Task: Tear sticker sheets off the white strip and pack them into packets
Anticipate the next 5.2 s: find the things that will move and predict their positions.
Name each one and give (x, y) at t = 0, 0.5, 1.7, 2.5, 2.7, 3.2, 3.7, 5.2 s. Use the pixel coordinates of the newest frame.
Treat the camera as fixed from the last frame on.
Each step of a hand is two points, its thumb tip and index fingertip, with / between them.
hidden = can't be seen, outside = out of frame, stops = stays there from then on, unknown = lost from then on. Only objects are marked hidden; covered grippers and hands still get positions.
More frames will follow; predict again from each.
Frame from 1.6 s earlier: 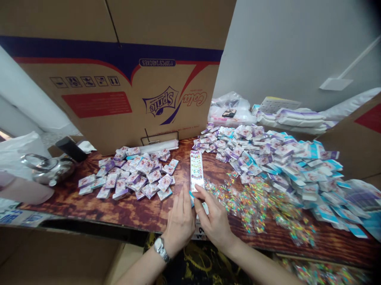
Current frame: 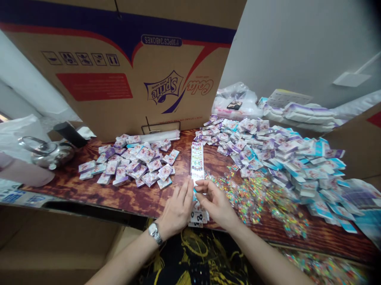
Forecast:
small white and blue packet box: (195, 194) (195, 197) (135, 142) stops
colorful sticker sheet: (198, 169) (198, 169) (198, 180) (188, 197) (194, 194) (192, 191) (198, 194) (208, 161)
left hand: (192, 201)/(194, 181) (191, 198)/(192, 178) (202, 209)/(204, 192) (185, 176)/(193, 179) (187, 181)/(196, 185) (188, 185)/(198, 187) (195, 196)/(197, 192) (202, 197)/(204, 196)
right hand: (197, 194)/(195, 185) (200, 196)/(199, 189) (198, 180)/(195, 166) (203, 213)/(190, 212) (206, 193)/(196, 187) (199, 204)/(188, 197) (196, 194)/(196, 191) (209, 166)/(210, 167)

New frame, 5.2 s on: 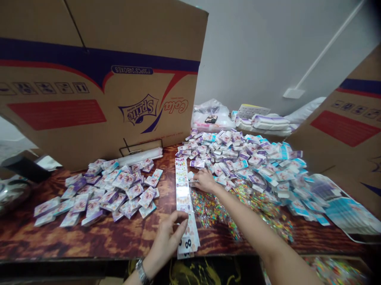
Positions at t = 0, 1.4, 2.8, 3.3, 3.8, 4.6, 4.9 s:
small white and blue packet box: hidden (177, 205) (176, 217) (174, 223) (180, 223) (195, 226) (186, 222)
colorful sticker sheet: (192, 177) (210, 187) (198, 198) (188, 214) (198, 201) (203, 206) (199, 203)
small clear bag of colorful beads: (193, 184) (210, 194) (197, 204) (196, 205) (196, 205) (202, 208) (196, 206)
left hand: (187, 220)/(189, 219) (184, 207)/(179, 194) (180, 223)/(177, 206) (177, 231)/(177, 210) (182, 232)/(181, 210) (201, 240)/(202, 214) (191, 233)/(189, 210)
right hand: (194, 182)/(195, 182) (209, 187)/(211, 189) (200, 201)/(197, 195) (195, 219)/(187, 217) (204, 207)/(198, 202) (204, 207)/(202, 206) (201, 204)/(197, 202)

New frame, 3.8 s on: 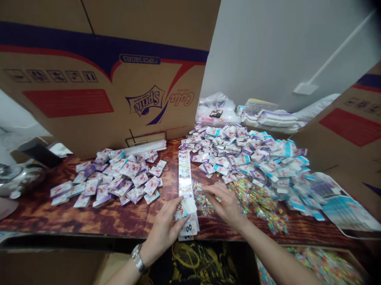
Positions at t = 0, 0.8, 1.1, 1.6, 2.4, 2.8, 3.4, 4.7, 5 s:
small white and blue packet box: (183, 209) (197, 212) (189, 208) (182, 206) (183, 202) (183, 204) (184, 200) (183, 202) (181, 202)
colorful sticker sheet: (201, 190) (205, 195) (202, 192) (191, 203) hidden hidden hidden hidden hidden
small clear bag of colorful beads: (199, 194) (204, 197) (199, 195) (192, 204) hidden hidden hidden hidden hidden
left hand: (185, 217)/(185, 198) (203, 224)/(204, 202) (193, 218)/(193, 198) (185, 215)/(185, 194) (178, 211)/(184, 193) (177, 210)/(183, 192) (177, 206)/(185, 191) (178, 210)/(184, 195) (177, 208)/(183, 194)
right hand: (207, 196)/(201, 191) (206, 196)/(204, 195) (204, 193)/(201, 191) (200, 213)/(190, 216) (191, 200)/(191, 197) (193, 204)/(187, 199) (189, 198)/(187, 195) (188, 201)/(185, 190) (188, 201)/(183, 194)

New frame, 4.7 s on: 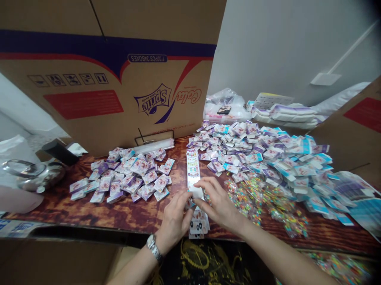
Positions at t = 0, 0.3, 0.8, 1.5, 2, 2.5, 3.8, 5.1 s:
small white and blue packet box: (192, 200) (191, 201) (191, 199) (191, 202) (190, 204) (143, 165) hidden hidden
stack of long white sticker strips: (194, 185) (194, 185) (194, 185) (194, 185) (194, 185) (194, 185) (193, 195) (189, 184)
left hand: (187, 208)/(193, 193) (186, 206)/(192, 193) (187, 207)/(187, 187) (187, 206)/(185, 186) (187, 207)/(184, 186) (163, 176)/(156, 159) (195, 217)/(193, 207) (188, 200)/(188, 193)
right hand: (198, 199)/(194, 188) (198, 199)/(193, 192) (194, 197)/(191, 194) (195, 201)/(187, 194) (195, 211)/(189, 197) (201, 189)/(199, 175) (202, 218)/(201, 204) (207, 191)/(205, 184)

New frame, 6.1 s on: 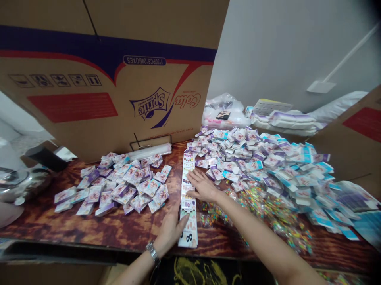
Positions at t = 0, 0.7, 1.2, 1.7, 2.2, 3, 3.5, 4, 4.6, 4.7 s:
colorful sticker sheet: (189, 196) (189, 196) (188, 198) (188, 199) (179, 213) (183, 210) (186, 210) (190, 206) (213, 223) (216, 221)
left hand: (187, 215)/(183, 198) (187, 215)/(182, 197) (186, 214)/(183, 195) (189, 220)/(190, 204) (177, 190)/(189, 195) (182, 211)/(191, 205) (188, 209)/(195, 209) (185, 213)/(188, 202) (193, 221)/(195, 210) (194, 225)/(198, 214)
right hand: (187, 194)/(185, 176) (198, 178)/(199, 163) (186, 191)/(184, 179) (186, 192)/(183, 184) (190, 229)/(182, 228) (189, 224)/(179, 217) (188, 212)/(188, 208) (192, 213)/(191, 217) (215, 217)/(215, 218) (218, 217)/(217, 219)

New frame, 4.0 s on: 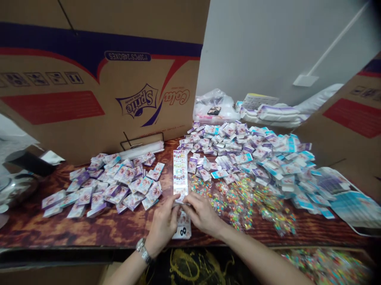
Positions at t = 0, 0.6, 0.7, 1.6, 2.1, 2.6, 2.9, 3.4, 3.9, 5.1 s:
small white and purple packet box: hidden hidden hidden hidden (211, 168) (184, 182) (174, 195) (179, 203) (180, 214) (185, 209)
colorful sticker sheet: (181, 199) (205, 215) (208, 213) (208, 219) (207, 221) (207, 192) (187, 203) (189, 207) (188, 213) hidden
small clear bag of colorful beads: hidden (197, 210) (197, 210) (199, 210) (200, 211) (200, 190) (189, 200) (188, 207) hidden hidden
left hand: (177, 208)/(180, 197) (185, 214)/(187, 204) (186, 217)/(190, 207) (192, 207)/(196, 200) (213, 179)/(218, 177) (183, 176)/(187, 177) (174, 190)/(177, 191) (178, 201)/(176, 199) (185, 223)/(185, 205) (181, 217)/(186, 202)
right hand: (183, 206)/(183, 211) (207, 209)/(207, 210) (210, 209)/(209, 211) (208, 216)/(204, 212) (208, 220)/(209, 217) (215, 195)/(209, 190) (197, 207)/(187, 202) (196, 213)/(186, 210) (193, 213)/(189, 212) (191, 206)/(193, 190)

